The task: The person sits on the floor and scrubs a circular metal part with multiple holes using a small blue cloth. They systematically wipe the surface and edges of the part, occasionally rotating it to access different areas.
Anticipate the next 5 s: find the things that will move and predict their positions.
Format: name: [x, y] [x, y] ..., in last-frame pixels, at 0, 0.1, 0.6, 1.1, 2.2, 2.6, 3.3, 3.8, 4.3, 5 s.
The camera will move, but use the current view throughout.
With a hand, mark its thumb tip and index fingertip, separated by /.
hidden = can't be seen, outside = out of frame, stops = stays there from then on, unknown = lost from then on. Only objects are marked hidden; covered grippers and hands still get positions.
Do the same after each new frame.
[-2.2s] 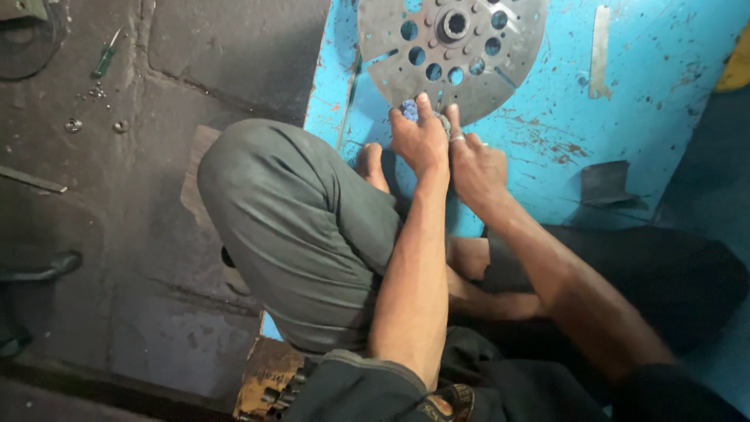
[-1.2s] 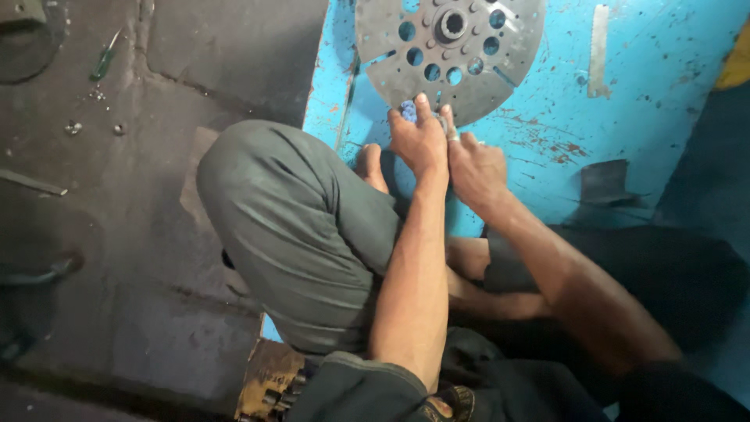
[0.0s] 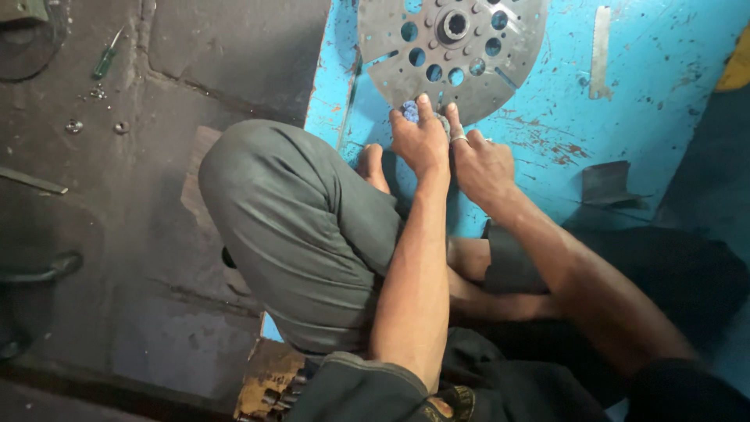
small blue cloth: [420, 114] [420, 115] [423, 114] [424, 113] [420, 116] [417, 115] [419, 114] [430, 126] [451, 179] [507, 202]
slim green utility knife: hidden hidden hidden hidden hidden hidden hidden [496, 156] [562, 187] [582, 179]
left hand: [424, 95]/[412, 112] [424, 95]/[411, 113] [424, 97]/[410, 111] [424, 96]/[408, 111] [422, 95]/[409, 111] [423, 94]/[409, 111] [424, 93]/[409, 109] [423, 95]/[412, 107] [442, 126]/[439, 148] [489, 196]/[519, 178]
right hand: [464, 146]/[460, 102] [464, 145]/[465, 100] [466, 138]/[470, 94] [467, 134]/[474, 89] [464, 134]/[471, 88] [464, 138]/[470, 94] [472, 136]/[480, 94] [497, 133]/[502, 103] [573, 156]/[580, 124] [598, 156]/[606, 125]

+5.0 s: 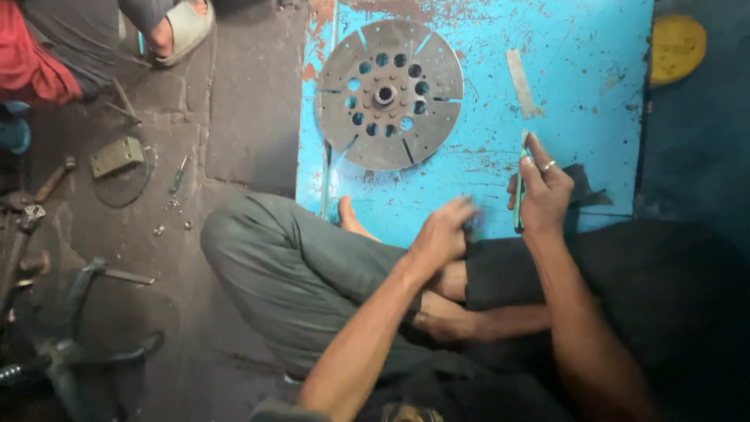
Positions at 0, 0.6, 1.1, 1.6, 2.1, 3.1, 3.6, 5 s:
small blue cloth: [471, 219] [451, 192] [390, 179] [407, 181] [423, 179] [426, 181] stops
slim green utility knife: [520, 185] [517, 187] [497, 198] hidden hidden hidden hidden hidden
left hand: [455, 216]/[475, 196] [440, 203]/[447, 185] [369, 160]/[370, 164] [393, 159]/[396, 164] [407, 160]/[411, 159] [410, 160]/[414, 159] stops
right hand: [522, 163]/[527, 137] [517, 165]/[521, 140] [493, 175]/[496, 151] [441, 174]/[435, 149] [442, 165]/[434, 135] [442, 173]/[434, 137] [440, 178]/[431, 142] [448, 180]/[435, 138]

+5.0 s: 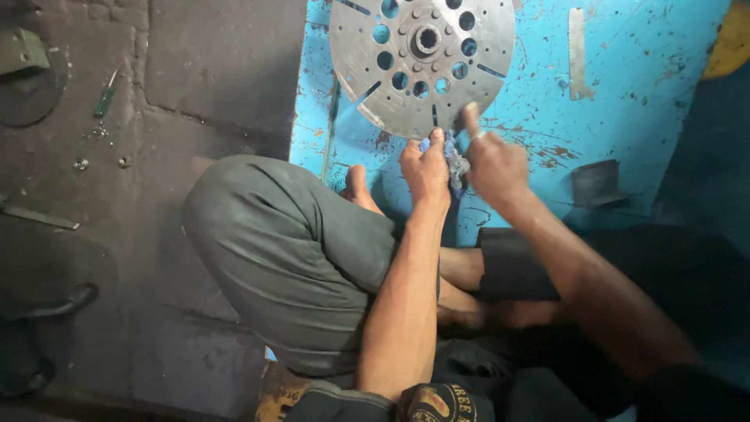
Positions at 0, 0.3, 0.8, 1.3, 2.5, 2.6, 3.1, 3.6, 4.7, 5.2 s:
right hand: [476, 158]/[472, 107] [477, 148]/[478, 101] [470, 150]/[468, 105] [471, 144]/[467, 97] [476, 137]/[471, 90] [474, 142]/[464, 95] [473, 143]/[461, 98] [470, 139]/[462, 92] [476, 132]/[472, 86] [477, 131]/[475, 85]

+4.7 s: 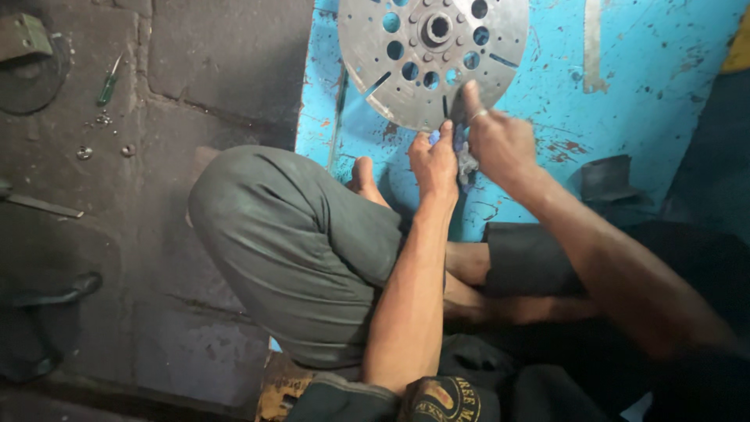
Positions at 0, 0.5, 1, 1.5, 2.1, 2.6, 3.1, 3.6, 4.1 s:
right hand: [480, 127]/[477, 80] [481, 126]/[480, 79] [486, 117]/[488, 74] [486, 119]/[486, 75] [492, 115]/[494, 71] [491, 121]/[492, 79] [492, 122]/[496, 80] [489, 128]/[489, 85] [495, 129]/[495, 86]

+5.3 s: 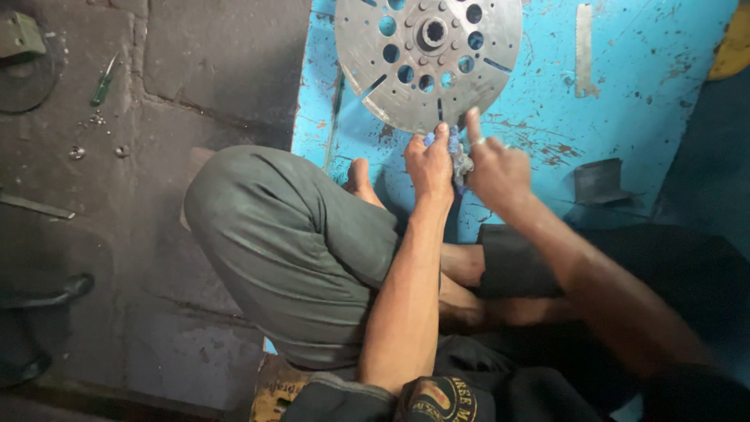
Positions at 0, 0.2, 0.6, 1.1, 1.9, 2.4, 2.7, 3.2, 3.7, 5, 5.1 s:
small blue cloth: [458, 156] [461, 155] [457, 160] [459, 159] [459, 157] [460, 159] [455, 161] [456, 160] [455, 161] [471, 196] [462, 187]
left hand: [444, 126]/[445, 130] [444, 127]/[445, 127] [444, 126]/[442, 123] [444, 126]/[444, 128] [444, 126]/[445, 132] [444, 124]/[443, 129] [444, 125]/[445, 134] [445, 124]/[447, 133] [445, 125]/[445, 126] [476, 167]/[476, 168] [453, 151]/[451, 158]
right hand: [483, 158]/[481, 107] [478, 156]/[482, 108] [481, 158]/[479, 108] [472, 168]/[474, 109] [468, 171]/[466, 118] [473, 161]/[467, 110] [470, 156]/[465, 111] [473, 158]/[465, 111] [480, 158]/[473, 114] [491, 134]/[492, 99] [492, 134]/[494, 99]

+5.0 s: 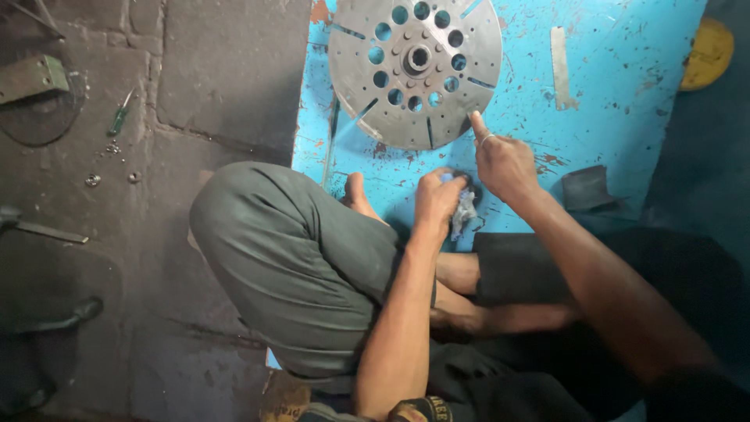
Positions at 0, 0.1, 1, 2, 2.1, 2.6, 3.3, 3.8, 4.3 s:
small blue cloth: [463, 205] [454, 197] [428, 166] [432, 160] stops
left hand: [465, 177]/[466, 179] [443, 163]/[443, 170] [402, 124]/[401, 136] stops
right hand: [478, 146]/[476, 115] [478, 146]/[478, 115] [488, 144]/[479, 110] [478, 141]/[474, 103] [476, 144]/[469, 108] [472, 142]/[464, 104] [470, 137]/[464, 99] [470, 132]/[469, 94] [472, 129]/[469, 92]

